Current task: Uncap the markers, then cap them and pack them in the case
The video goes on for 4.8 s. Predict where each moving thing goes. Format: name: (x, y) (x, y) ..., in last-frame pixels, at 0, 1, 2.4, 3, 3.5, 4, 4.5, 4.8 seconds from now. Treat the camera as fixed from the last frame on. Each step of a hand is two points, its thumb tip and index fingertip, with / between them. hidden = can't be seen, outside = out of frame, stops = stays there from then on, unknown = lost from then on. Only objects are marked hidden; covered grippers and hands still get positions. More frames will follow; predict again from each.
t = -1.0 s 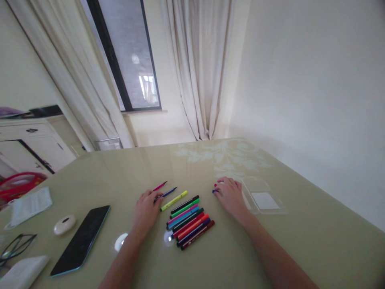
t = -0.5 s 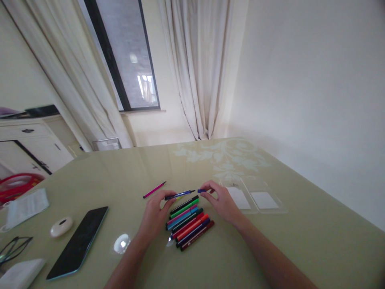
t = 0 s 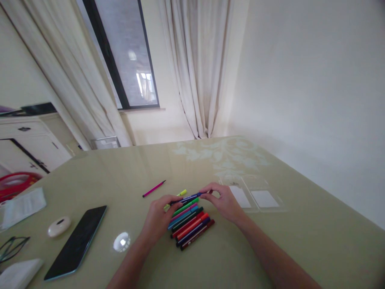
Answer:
navy blue marker: (186, 198) (159, 193) stops
navy blue marker cap: (201, 193) (171, 185) stops
magenta marker: (154, 189) (156, 188) (186, 198) (177, 200) (164, 207) (157, 201) (151, 196) (151, 196)
magenta marker cap: hidden (217, 185) (203, 195) (185, 198) hidden hidden hidden hidden
yellow marker: (179, 196) (179, 196) (179, 196) (179, 196) (173, 201) (155, 193) stops
black marker: (185, 204) (185, 204) (185, 204) (185, 204) (190, 205) (172, 192) (166, 195) (166, 195)
bright green marker: (185, 207) (185, 207) (185, 207) (185, 207) (193, 204) (174, 192) (173, 195) (165, 201)
light blue marker: (183, 218) (183, 218) (183, 218) (183, 218) hidden hidden hidden (165, 205)
dark green marker: (187, 219) (187, 219) (187, 219) (187, 219) (194, 211) hidden hidden hidden
red marker: (188, 224) (188, 224) (188, 224) (188, 224) (195, 216) (174, 202) hidden hidden
orange marker: (192, 226) (192, 226) (192, 226) (192, 226) (197, 221) (176, 203) (178, 203) (176, 208)
dark purple marker: (193, 232) (193, 232) (193, 232) (193, 232) (198, 225) (174, 206) (174, 206) (175, 199)
brown marker: (197, 234) (197, 234) (197, 234) (197, 234) (203, 226) (176, 207) (176, 210) (176, 213)
clear plastic marker case: (250, 195) (250, 195) (250, 195) (250, 195) (251, 196) (219, 201) (215, 203) (220, 203)
left hand: (181, 202)/(184, 199) (160, 191)/(163, 187) (181, 199)/(183, 199) (173, 197)/(174, 196) (202, 228)/(193, 195) (179, 207)/(172, 187) (178, 204)/(177, 202) (177, 194)/(174, 195)
right hand: (201, 194)/(199, 193) (217, 186)/(214, 186) (199, 196)/(197, 197) (214, 181)/(210, 178) (236, 179)/(240, 182) (212, 189)/(212, 189) (215, 192)/(208, 190) (216, 190)/(209, 187)

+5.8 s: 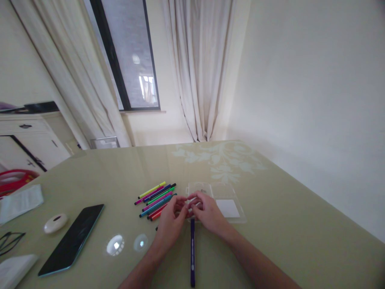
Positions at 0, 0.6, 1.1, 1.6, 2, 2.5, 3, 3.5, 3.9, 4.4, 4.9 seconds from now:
orange marker: (158, 216) (158, 216) (158, 216) (158, 216) (158, 216) (158, 216) (158, 216) (158, 216) (158, 216) (158, 216) (173, 203)
dark purple marker: (192, 252) (171, 255) (189, 217) (201, 199) (196, 207) stops
brown marker: (158, 227) (158, 227) (158, 227) (158, 227) (158, 227) (158, 227) (180, 201) (192, 201) (204, 197) (198, 208) (198, 210)
left hand: (191, 203)/(188, 201) (189, 232)/(188, 227) (183, 198)/(182, 194) (196, 224)/(192, 202) (195, 229)/(196, 202) (194, 222)/(197, 215) (180, 204)/(179, 208) (192, 209)/(191, 208) (200, 232)/(200, 212) (198, 230)/(203, 214) (176, 203)/(177, 204)
right hand: (190, 205)/(188, 200) (195, 197)/(193, 192) (185, 208)/(185, 202) (198, 193)/(201, 188) (195, 200)/(196, 194) (196, 205)/(194, 208) (192, 197)/(191, 201) (197, 188)/(197, 188) (201, 190)/(199, 190) (198, 202)/(198, 203) (199, 198)/(201, 203)

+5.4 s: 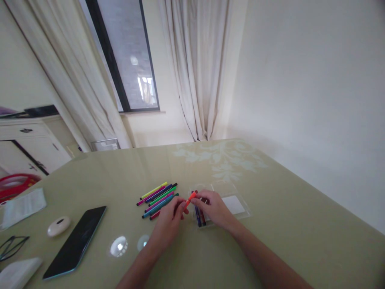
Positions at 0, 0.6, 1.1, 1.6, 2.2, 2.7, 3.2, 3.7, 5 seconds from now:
dark green marker: (164, 205) (164, 205) (164, 205) (164, 205) (164, 205) (164, 205) (164, 205) (164, 205) (174, 195)
red marker: (156, 214) (156, 214) (156, 214) (156, 214) (152, 217) (182, 197) (204, 193) (204, 206) (202, 207)
orange marker: (188, 201) (196, 199) (205, 205) (204, 206) (204, 209) (204, 209) (204, 209) (199, 205) (197, 203)
dark purple marker: (197, 212) (197, 212) (197, 212) (197, 212) (197, 212) (197, 212) (197, 212) (191, 200) (189, 199)
brown marker: (202, 213) (202, 213) (202, 213) (202, 213) (202, 213) (202, 213) (202, 213) (194, 200) (192, 200)
left hand: (186, 201)/(187, 206) (193, 207)/(198, 205) (201, 229)/(205, 215) (198, 228)/(208, 213) (183, 206)/(185, 203) (181, 199)/(183, 206) (195, 212)/(200, 210) (200, 228)/(204, 212) (179, 205)/(183, 202)
right hand: (192, 198)/(192, 205) (197, 189)/(194, 194) (202, 193)/(199, 192) (202, 198)/(202, 202) (203, 196)/(203, 202) (194, 195)/(195, 201) (204, 182)/(201, 186) (202, 193)/(201, 193) (202, 195)/(203, 200)

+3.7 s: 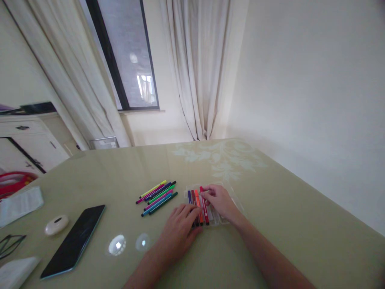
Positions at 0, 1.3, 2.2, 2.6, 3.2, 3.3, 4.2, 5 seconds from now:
light blue marker: (157, 205) (157, 205) (157, 205) (157, 205) (157, 205) (157, 205) (157, 205) (172, 194)
dark green marker: (163, 203) (174, 194) (194, 205) (196, 199) (207, 202) (206, 203) (205, 206) (205, 208)
left hand: (199, 227)/(204, 211) (179, 204)/(182, 201) (191, 203)/(195, 210) (195, 208)/(199, 207) (200, 228)/(206, 213) (199, 228)/(205, 212) (192, 214)/(198, 205) (169, 198)/(170, 200)
right hand: (201, 193)/(200, 192) (202, 194)/(202, 199) (196, 189)/(198, 198) (196, 190)/(197, 194) (204, 190)/(204, 192) (203, 192)/(203, 191) (205, 197)/(204, 200) (201, 194)/(201, 198)

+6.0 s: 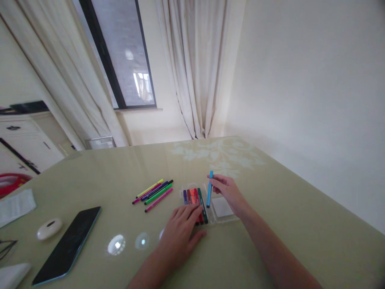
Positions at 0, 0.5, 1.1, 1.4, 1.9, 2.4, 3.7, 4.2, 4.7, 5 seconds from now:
bright green marker: (158, 194) (158, 194) (158, 194) (158, 194) (158, 194) (158, 194) (170, 192) (190, 200) (205, 204) (204, 205)
pink marker: (159, 200) (159, 200) (166, 193) (169, 193) (201, 197) (205, 207) (200, 207) stops
light blue marker: (210, 189) (202, 205) (202, 206) (202, 206) (204, 209) (197, 205) (189, 203) stops
dark green marker: (203, 206) (198, 203) (198, 207) (198, 207) (197, 197) (192, 198) (185, 201) stops
red marker: (198, 200) (193, 198) (194, 208) (194, 208) (192, 196) (188, 197) (184, 198) stops
orange marker: (194, 198) (190, 198) (191, 208) (191, 208) (189, 196) (184, 197) (180, 198) stops
dark purple marker: (186, 198) (182, 199) (182, 209) (182, 209) (181, 197) (176, 199) (171, 200) stops
brown marker: (189, 198) (185, 198) (186, 209) (186, 209) (185, 196) (181, 197) (176, 199) stops
clear plastic marker case: (209, 206) (206, 205) (207, 206) (207, 206) (206, 206) (201, 207) (197, 208) stops
left hand: (202, 230)/(203, 208) (196, 225)/(207, 213) (169, 201)/(170, 196) (166, 198)/(167, 202) (201, 223)/(200, 209) (200, 231)/(203, 211) (168, 196)/(168, 196) (192, 209)/(191, 204) (199, 227)/(204, 211) (198, 227)/(205, 213)
right hand: (207, 180)/(205, 181) (200, 198)/(199, 192) (200, 194)/(200, 198) (199, 191)/(200, 197) (203, 179)/(199, 186) (200, 190)/(201, 189) (198, 192)/(198, 196) (194, 190)/(195, 197) (201, 189)/(202, 189) (201, 194)/(202, 190)

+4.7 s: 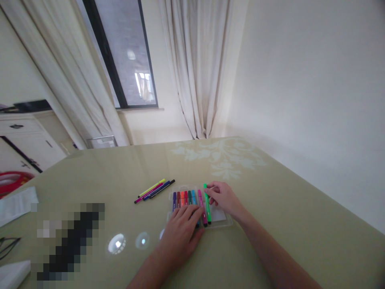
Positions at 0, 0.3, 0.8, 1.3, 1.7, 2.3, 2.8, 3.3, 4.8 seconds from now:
navy blue marker: (156, 190) (156, 190) (156, 190) (156, 190) (156, 190) (156, 190) (156, 190) (156, 190) (195, 199)
navy blue marker cap: (167, 182) (167, 182) (167, 182) (167, 182) (167, 182) (167, 182) (167, 182) (167, 182) (199, 188)
black marker: (162, 189) (162, 189) (162, 189) (162, 189) (162, 192) (207, 192) (204, 206) (205, 208) (203, 210)
bright green marker: (208, 204) (207, 206) (206, 206) (206, 206) (206, 209) (206, 209) (201, 205) stops
light blue marker: (195, 199) (195, 199) (195, 199) (195, 199) (195, 199) (195, 199) (189, 199) stops
dark purple marker: (174, 201) (174, 201) (174, 201) (174, 201) (174, 201) (174, 201) (168, 210) (169, 205) (169, 205)
brown marker: (179, 200) (179, 200) (179, 200) (179, 200) (179, 200) (179, 200) (173, 204) stops
clear plastic marker case: (200, 208) (200, 208) (200, 208) (200, 208) (200, 208) (200, 208) (193, 209) stops
left hand: (201, 227)/(206, 211) (200, 227)/(207, 213) (200, 227)/(210, 213) (174, 199)/(179, 193) (158, 196)/(158, 197) (202, 221)/(203, 206) (201, 228)/(209, 212) (200, 228)/(210, 215) (192, 209)/(193, 204)
right hand: (203, 189)/(204, 189) (203, 195)/(204, 190) (205, 197)/(205, 197) (206, 195)/(205, 197) (203, 193)/(204, 197) (207, 180)/(203, 181) (201, 195)/(200, 190) (202, 198)/(199, 193) (196, 190)/(196, 197)

